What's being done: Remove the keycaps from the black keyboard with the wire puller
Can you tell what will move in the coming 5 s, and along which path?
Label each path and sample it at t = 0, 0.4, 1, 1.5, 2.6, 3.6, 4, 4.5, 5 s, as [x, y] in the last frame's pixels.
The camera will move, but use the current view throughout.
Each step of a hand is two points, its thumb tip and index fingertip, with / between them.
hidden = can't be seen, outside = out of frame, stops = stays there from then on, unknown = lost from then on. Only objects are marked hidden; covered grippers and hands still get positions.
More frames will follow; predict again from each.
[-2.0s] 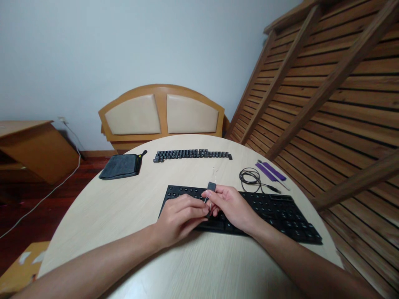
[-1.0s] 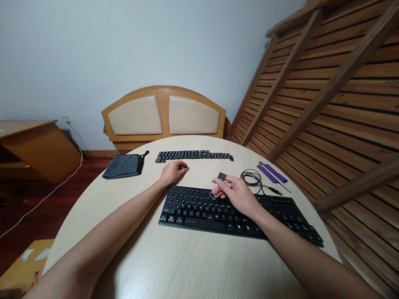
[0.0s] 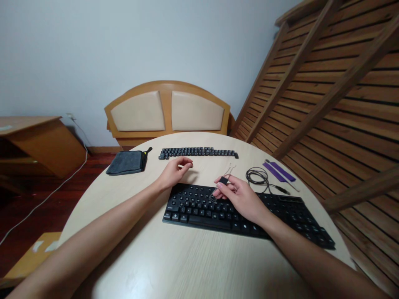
wire keycap puller with black handle: [224, 181] [218, 189] [207, 194] [203, 193] [204, 193] [214, 188] [217, 186] stops
black keycap: hidden hidden hidden hidden hidden [199, 202] [202, 207] [203, 210] [204, 211]
left hand: [191, 165]/[193, 165] [185, 195]/[192, 194] [186, 218]/[195, 198] [186, 218]/[195, 198] [185, 219]/[193, 197] [201, 207]/[201, 202] [204, 214]/[204, 205] [205, 217]/[204, 204] [205, 217]/[207, 207]
right hand: [216, 183]/[214, 184] [211, 191]/[208, 191] [200, 197]/[196, 198] [196, 197]/[196, 203] [199, 197]/[201, 207] [207, 190]/[205, 197] [210, 189]/[207, 195] stops

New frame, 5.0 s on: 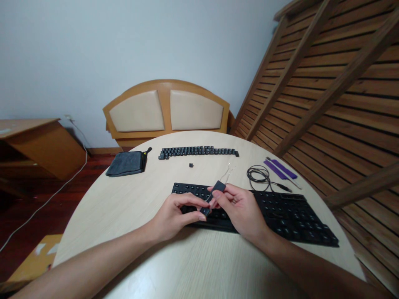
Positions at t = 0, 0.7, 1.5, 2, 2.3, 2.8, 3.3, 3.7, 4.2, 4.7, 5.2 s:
wire keycap puller with black handle: [219, 188] [219, 188] [218, 186] [216, 185] [216, 184] [218, 183] [216, 185] [215, 185] [216, 184] [211, 187] [195, 185]
black keycap: [205, 212] [205, 212] [207, 210] [197, 194] [192, 186] [186, 175] [174, 157] stops
left hand: [207, 217]/[209, 208] [207, 219]/[209, 211] [205, 213]/[210, 206] [202, 210]/[207, 206] [202, 211]/[207, 207] [186, 179]/[189, 173] [176, 159]/[177, 156] [176, 159]/[176, 157] [176, 159]/[176, 157] [180, 164]/[181, 163] [186, 207]/[188, 197]
right hand: [213, 191]/[209, 197] [212, 191]/[206, 192] [211, 187]/[212, 198] [211, 187]/[211, 195] [211, 187]/[209, 194] [211, 184]/[212, 194] [210, 186]/[211, 196] [210, 186]/[211, 197] [210, 186]/[210, 193] [205, 189]/[203, 189] [192, 188]/[191, 191]

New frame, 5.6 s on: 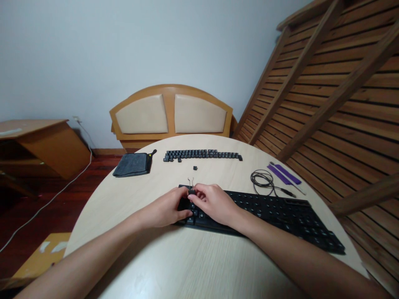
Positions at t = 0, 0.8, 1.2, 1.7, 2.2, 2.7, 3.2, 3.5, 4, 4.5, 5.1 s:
wire keycap puller with black handle: [192, 192] [196, 194] [196, 193] [196, 191] [201, 185] [204, 190] [204, 193] [207, 189] [210, 184] stops
left hand: [190, 213]/[192, 199] [193, 212]/[194, 204] [190, 205]/[192, 208] [187, 203]/[189, 206] [190, 199]/[191, 201] [193, 209]/[193, 205] [198, 210]/[197, 207] [199, 208]/[197, 206] [199, 202]/[201, 196] [200, 202]/[200, 195] [199, 200]/[206, 196]
right hand: [190, 196]/[193, 201] [193, 198]/[188, 200] [193, 198]/[191, 201] [193, 196]/[193, 200] [197, 187]/[197, 191] [199, 194]/[201, 198] [200, 199]/[203, 204] [202, 193]/[206, 199] [204, 188]/[205, 192] stops

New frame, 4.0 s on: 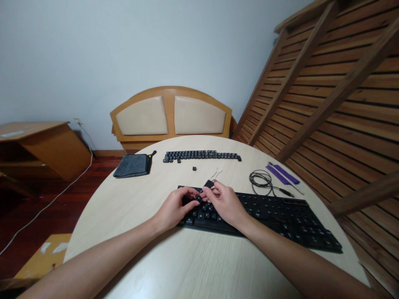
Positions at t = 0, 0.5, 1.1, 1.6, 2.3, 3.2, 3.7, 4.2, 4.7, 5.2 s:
wire keycap puller with black handle: [209, 184] [209, 185] [211, 183] [210, 182] [214, 183] [212, 189] [207, 195] [209, 192] [208, 199] [212, 189]
black keycap: [198, 199] [199, 200] [201, 200] [189, 181] [179, 166] stops
left hand: [198, 202]/[200, 196] [198, 202]/[199, 195] [198, 201]/[205, 196] [199, 203]/[205, 201] [178, 168]/[179, 166] [178, 168]/[180, 164] [195, 199]/[200, 191] [190, 203]/[201, 199] [191, 199]/[202, 199] [196, 211]/[203, 200]
right hand: [203, 189]/[204, 193] [203, 189]/[204, 194] [204, 187]/[205, 194] [203, 184]/[205, 192] [208, 186]/[209, 194] [207, 193]/[206, 199] [204, 200]/[211, 209] [205, 196]/[210, 205] [204, 203]/[209, 209] [207, 193]/[208, 200]

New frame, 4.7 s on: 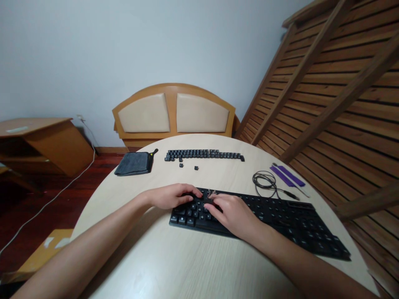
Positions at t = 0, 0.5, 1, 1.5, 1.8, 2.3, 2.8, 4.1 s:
wire keycap puller with black handle: [210, 199] [214, 189] [218, 187] stops
black keycap: hidden hidden [204, 198] [208, 198] [209, 199] [193, 170] [185, 155] [185, 159]
left hand: [193, 199]/[203, 199] [198, 212]/[205, 201] [209, 204]/[209, 197] [209, 202]/[209, 197] [210, 203]/[213, 197] [210, 206]/[213, 201] [185, 157]/[185, 154] [185, 161]/[185, 159]
right hand: [206, 204]/[211, 210] [209, 193]/[210, 201] [212, 191]/[211, 197] [213, 186]/[210, 191] [214, 187]/[209, 192] [212, 188]/[210, 195] stops

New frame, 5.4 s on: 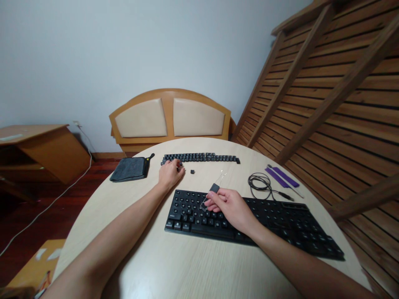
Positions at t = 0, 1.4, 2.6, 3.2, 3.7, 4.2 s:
wire keycap puller with black handle: [214, 189] [208, 202] [215, 190] [214, 190] [214, 189] [217, 185]
black keycap: hidden hidden [203, 205] [205, 208] [200, 193] [196, 179]
left hand: [183, 168]/[181, 164] [199, 209]/[204, 202] [206, 209]/[204, 205] [205, 211]/[209, 207] [206, 213]/[209, 208] [199, 188]/[199, 183]
right hand: [206, 191]/[207, 201] [206, 207]/[215, 217] [208, 193]/[206, 199] [207, 193]/[206, 202] [208, 193]/[206, 203] [210, 188]/[208, 197]

